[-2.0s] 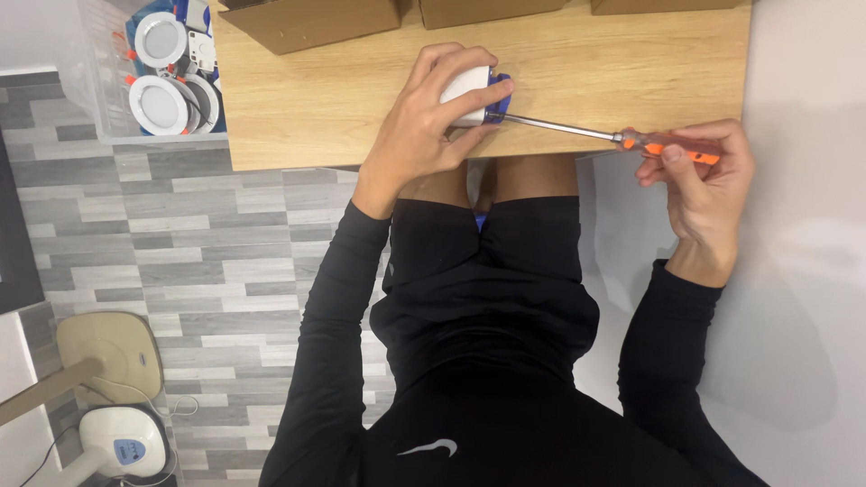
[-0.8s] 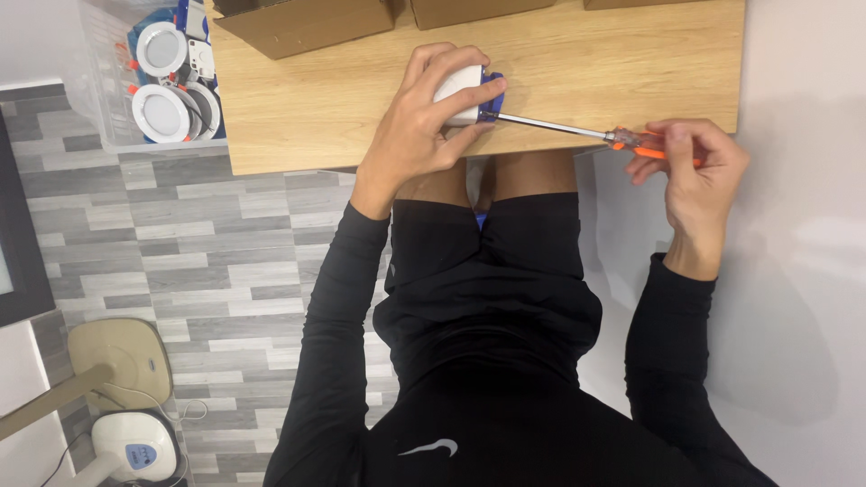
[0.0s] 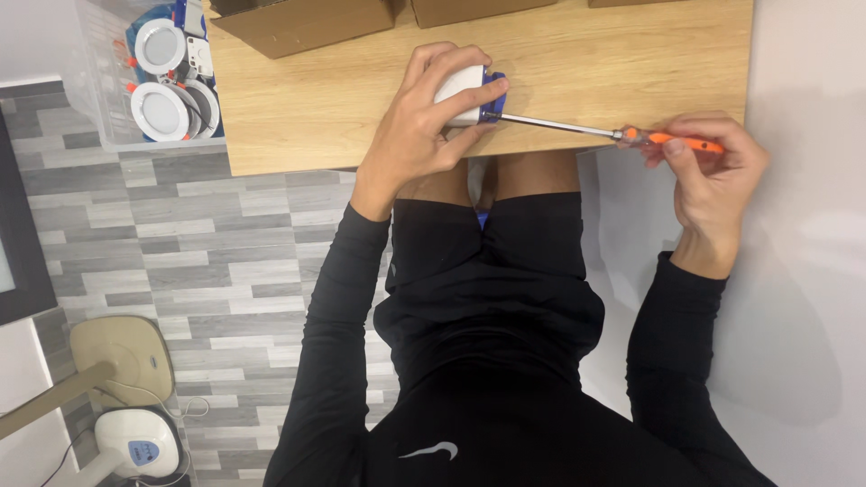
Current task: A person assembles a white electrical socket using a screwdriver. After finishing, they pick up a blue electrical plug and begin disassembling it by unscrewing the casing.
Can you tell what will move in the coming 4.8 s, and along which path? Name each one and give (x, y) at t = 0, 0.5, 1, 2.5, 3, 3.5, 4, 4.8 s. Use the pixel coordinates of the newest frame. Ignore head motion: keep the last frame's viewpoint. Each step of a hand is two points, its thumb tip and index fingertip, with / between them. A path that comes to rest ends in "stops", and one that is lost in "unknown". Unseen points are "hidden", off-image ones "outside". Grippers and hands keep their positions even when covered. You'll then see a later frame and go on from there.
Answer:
orange-handled screwdriver: (612, 134) (611, 137) (611, 135) (613, 135) (621, 127) (629, 124) (639, 118) (637, 110)
left hand: (491, 116)/(505, 87) (492, 117)/(505, 87) (493, 116)/(505, 87) (479, 114)/(503, 87) (487, 109)/(507, 85) (494, 104)/(502, 87) (430, 48)/(426, 36) (501, 113)/(471, 52)
right hand: (668, 136)/(672, 134) (676, 126)/(665, 137) (673, 130)/(667, 126) (677, 126)/(667, 135) (662, 149)/(683, 150) (677, 149)/(696, 162) (689, 144)/(713, 140) (733, 115)/(725, 111)

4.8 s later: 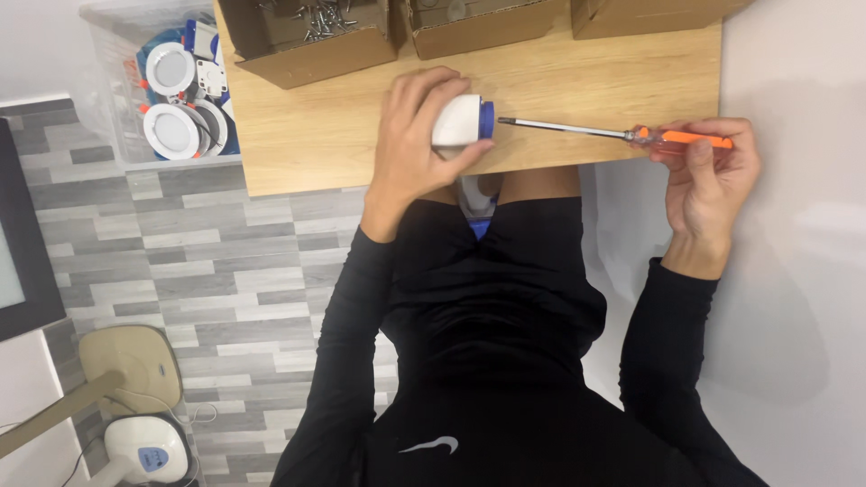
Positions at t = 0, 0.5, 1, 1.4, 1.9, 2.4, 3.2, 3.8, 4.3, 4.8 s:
orange-handled screwdriver: (617, 134) (619, 140) (612, 127) (605, 126) (610, 126) (616, 126) (620, 127) (623, 122) (628, 91) (615, 83)
white socket housing: (457, 120) (466, 117) (463, 109) (460, 99) (460, 98) (463, 96) (461, 98) (462, 90) (465, 102) (477, 118)
blue socket with hinged lid: (487, 120) (490, 108) (489, 104) (489, 102) (490, 98) (493, 97) (495, 97) (491, 99) (496, 102) (497, 113)
left hand: (494, 142)/(466, 89) (499, 138)/(479, 104) (490, 130)/(482, 112) (494, 127)/(489, 115) (497, 125)/(490, 113) (497, 126)/(490, 113) (491, 122)/(493, 114) (490, 112)/(484, 103) outside/(309, 21) (501, 149)/(506, 86)
right hand: (700, 140)/(695, 134) (707, 131)/(697, 135) (695, 126)/(693, 128) (687, 119)/(687, 126) (693, 121)/(692, 127) (694, 119)/(696, 126) (704, 122)/(699, 129) (714, 116)/(710, 124) (706, 101)/(711, 101) (666, 95)/(682, 91)

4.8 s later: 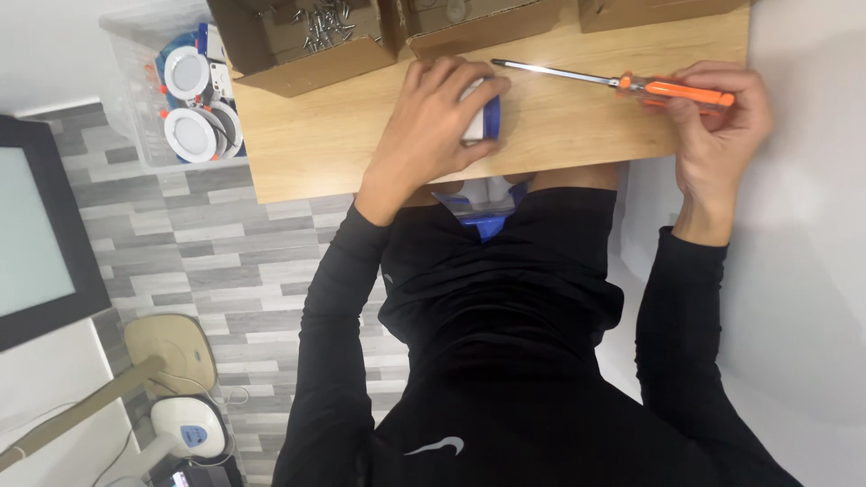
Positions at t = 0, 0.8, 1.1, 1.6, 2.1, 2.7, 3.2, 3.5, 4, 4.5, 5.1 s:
orange-handled screwdriver: (613, 82) (582, 92) (574, 88) (574, 88) (574, 88) (574, 88) (574, 88) (507, 53) (508, 55) outside outside
white socket housing: (474, 119) (447, 131) (454, 130) (465, 128) stops
blue socket with hinged lid: (492, 114) (477, 120) (494, 129) (523, 154) (527, 152) (470, 83) outside outside outside outside hidden
left hand: (500, 150)/(501, 85) (502, 142)/(501, 92) (479, 135)/(498, 101) (513, 179)/(530, 132) (532, 193)/(541, 134) (468, 122)/(467, 53) outside outside outside unknown
right hand: (674, 90)/(693, 85) (613, 106)/(625, 98) (602, 111)/(612, 97) (542, 139)/(546, 134) (554, 129)/(559, 119) (610, 83)/(613, 73) outside (519, 88)/(522, 72) (543, 76)/(524, 63) outside outside

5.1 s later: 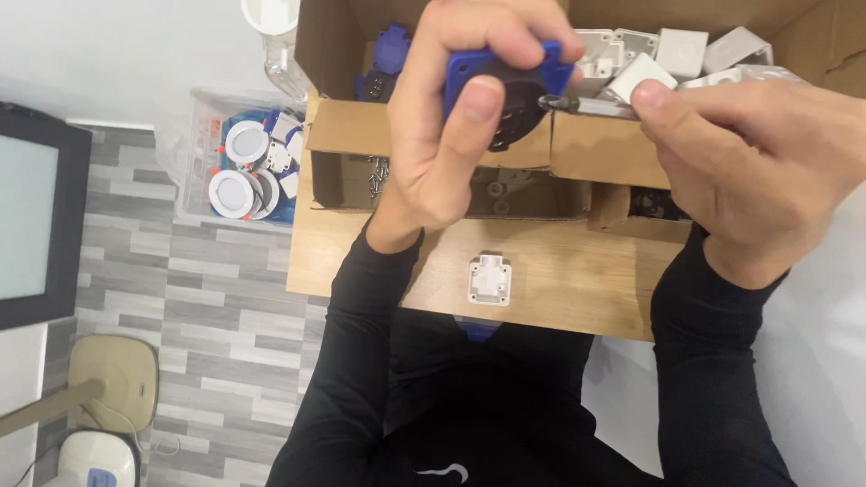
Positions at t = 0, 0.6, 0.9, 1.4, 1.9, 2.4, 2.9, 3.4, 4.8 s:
orange-handled screwdriver: (625, 111) (656, 116) (579, 96) (668, 120) (680, 126) (633, 124) (677, 137) (669, 113) (630, 106)
blue socket with hinged lid: (511, 95) (471, 85) (449, 67) (481, 73) (498, 80) (511, 83) (484, 66) (517, 61) (491, 35)
left hand: (487, 87)/(533, 52) (465, 43)/(508, 56) (474, 30)/(498, 44) (469, 40)/(507, 34) (488, 46)/(528, 43) (524, 75)/(541, 50) (452, 41)/(495, 28) (494, 27)/(533, 21) (459, 77)/outside
right hand: (663, 68)/(648, 90) (683, 81)/(605, 104) (628, 87)/(603, 87) (661, 76)/(606, 97) (674, 83)/(599, 110) (663, 109)/(653, 98) (702, 88)/(618, 124) (644, 86)/(602, 114) (644, 94)/(653, 82)

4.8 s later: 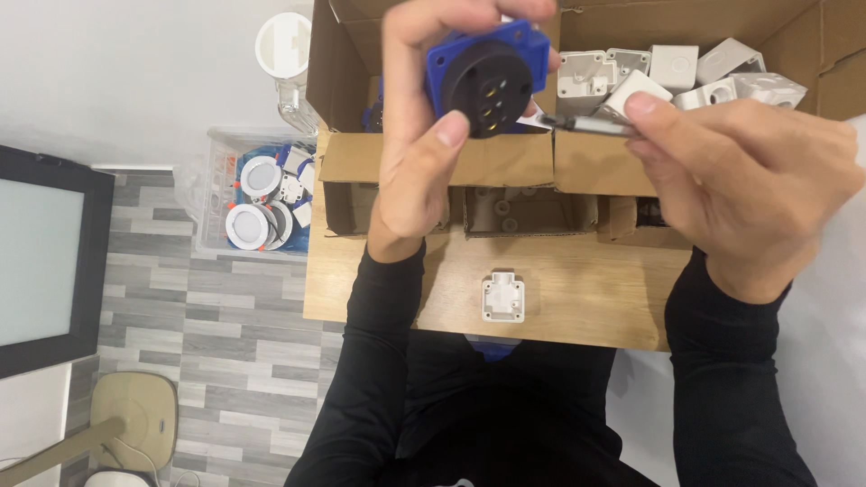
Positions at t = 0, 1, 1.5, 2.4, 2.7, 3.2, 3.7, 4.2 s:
orange-handled screwdriver: (622, 130) (698, 109) (684, 113) (664, 116) stops
blue socket with hinged lid: (487, 81) (516, 81) (520, 90) (527, 99) (526, 101) (521, 96) stops
left hand: (461, 120)/(482, 25) (542, 119)/(519, 13) (537, 142)/(547, 1) (547, 150)/(564, 8) (544, 154)/(563, 8) (541, 147)/(554, 7) (541, 143)/(550, 3) (536, 145)/(546, 3)
right hand: (636, 116)/(643, 106) (692, 95)/(696, 69) (676, 98)/(682, 69) (658, 110)/(665, 82) stops

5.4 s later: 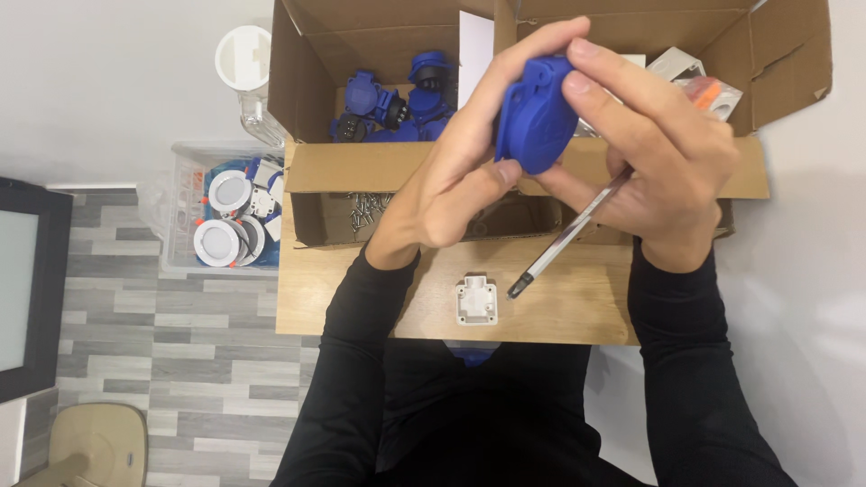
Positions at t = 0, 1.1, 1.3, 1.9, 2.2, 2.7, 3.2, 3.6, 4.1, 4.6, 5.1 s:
orange-handled screwdriver: (612, 188) (672, 105) (670, 116) (606, 164) (598, 172) (597, 175) (655, 179) (656, 172) (665, 169) (666, 179) (658, 185)
blue socket with hinged lid: (536, 115) (521, 114) (518, 114) (513, 115) (515, 118) (518, 108) (526, 114) (537, 97) stops
left hand: (524, 158)/(569, 27) (452, 66)/(569, 70) (451, 69)/(568, 64) (473, 83)/(556, 31) (485, 97)/(559, 22) (512, 122)/(555, 12) (548, 146)/(530, 25) (547, 148)/(530, 31) (530, 144)/(533, 71) (532, 153)/(529, 38) (494, 108)/(529, 39)
right hand: (533, 141)/(573, 88) (641, 78)/(543, 92) (642, 94)/(555, 99) (533, 171)/(552, 82) (505, 178)/(553, 93) (516, 154)/(554, 88) (590, 149)/(595, 50) (577, 105)/(595, 69) (602, 127)/(609, 48) (578, 132)/(609, 72) (564, 139)/(595, 103)

